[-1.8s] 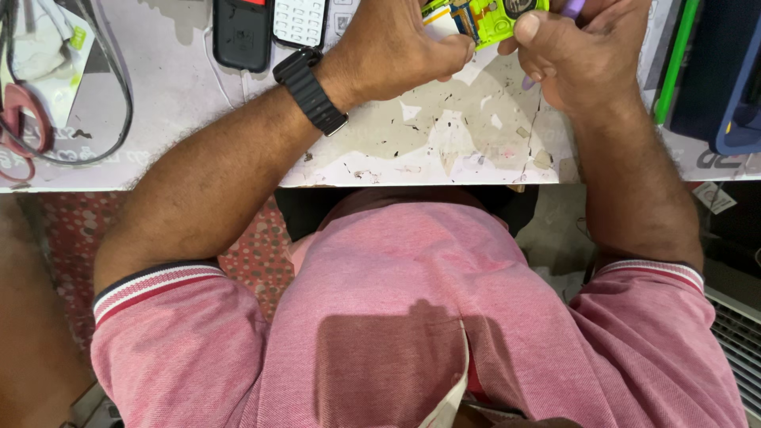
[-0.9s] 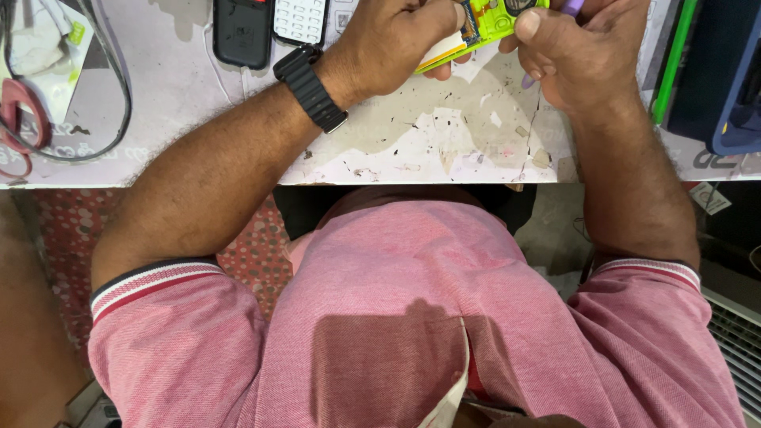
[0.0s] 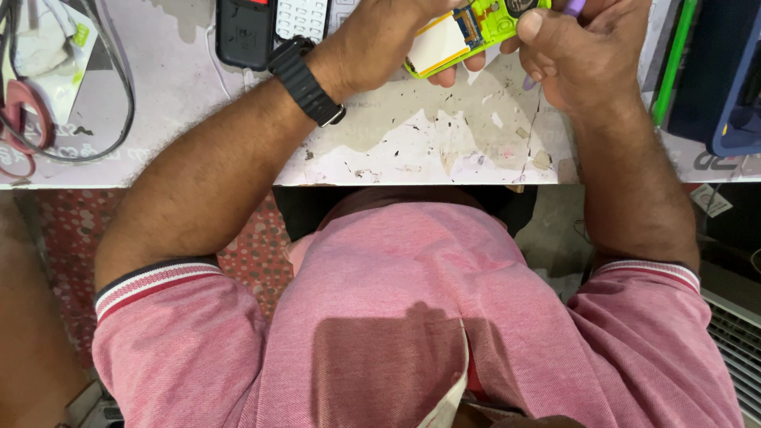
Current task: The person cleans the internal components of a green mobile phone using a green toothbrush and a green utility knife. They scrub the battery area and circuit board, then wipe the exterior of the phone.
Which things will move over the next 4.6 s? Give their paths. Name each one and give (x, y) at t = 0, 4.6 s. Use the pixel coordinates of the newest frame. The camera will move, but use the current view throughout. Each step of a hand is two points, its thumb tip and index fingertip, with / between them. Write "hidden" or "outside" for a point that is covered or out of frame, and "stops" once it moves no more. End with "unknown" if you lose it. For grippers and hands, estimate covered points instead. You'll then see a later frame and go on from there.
green utility knife: (674, 59) outside
right hand: (531, 22)/(537, 20) (605, 8)/outside

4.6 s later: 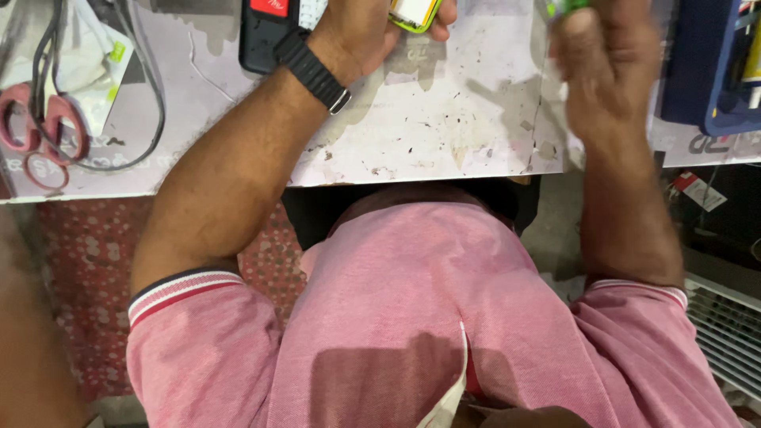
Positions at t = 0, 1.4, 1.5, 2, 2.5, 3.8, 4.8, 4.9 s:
opened lime-green mobile phone: hidden (433, 9) (434, 14) (444, 21) (448, 24) stops
green utility knife: (568, 6) (608, 34) (585, 48) (569, 33) (542, 50) (539, 43) stops
right hand: (569, 21)/(558, 5) (588, 56)/outside (567, 54)/(566, 8) (547, 38)/(546, 13) (507, 46)/(526, 24) (500, 41)/(518, 21) stops

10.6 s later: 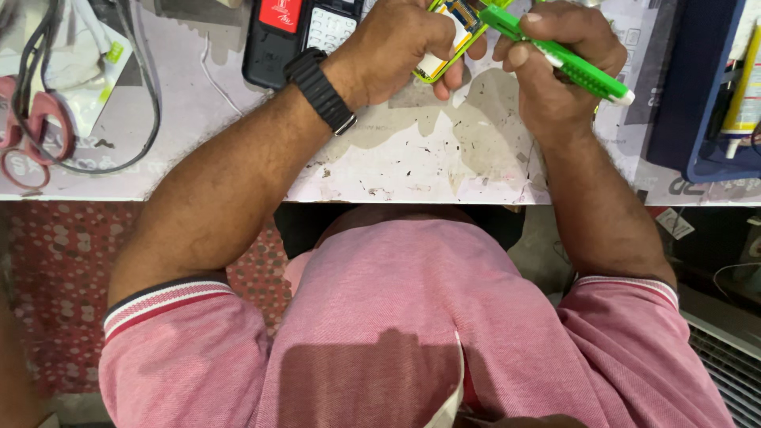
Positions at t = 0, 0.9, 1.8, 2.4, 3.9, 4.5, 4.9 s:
left hand: (450, 42)/(479, 27) (452, 42)/(473, 49) (451, 41)/(475, 41) (450, 42)/(477, 31) stops

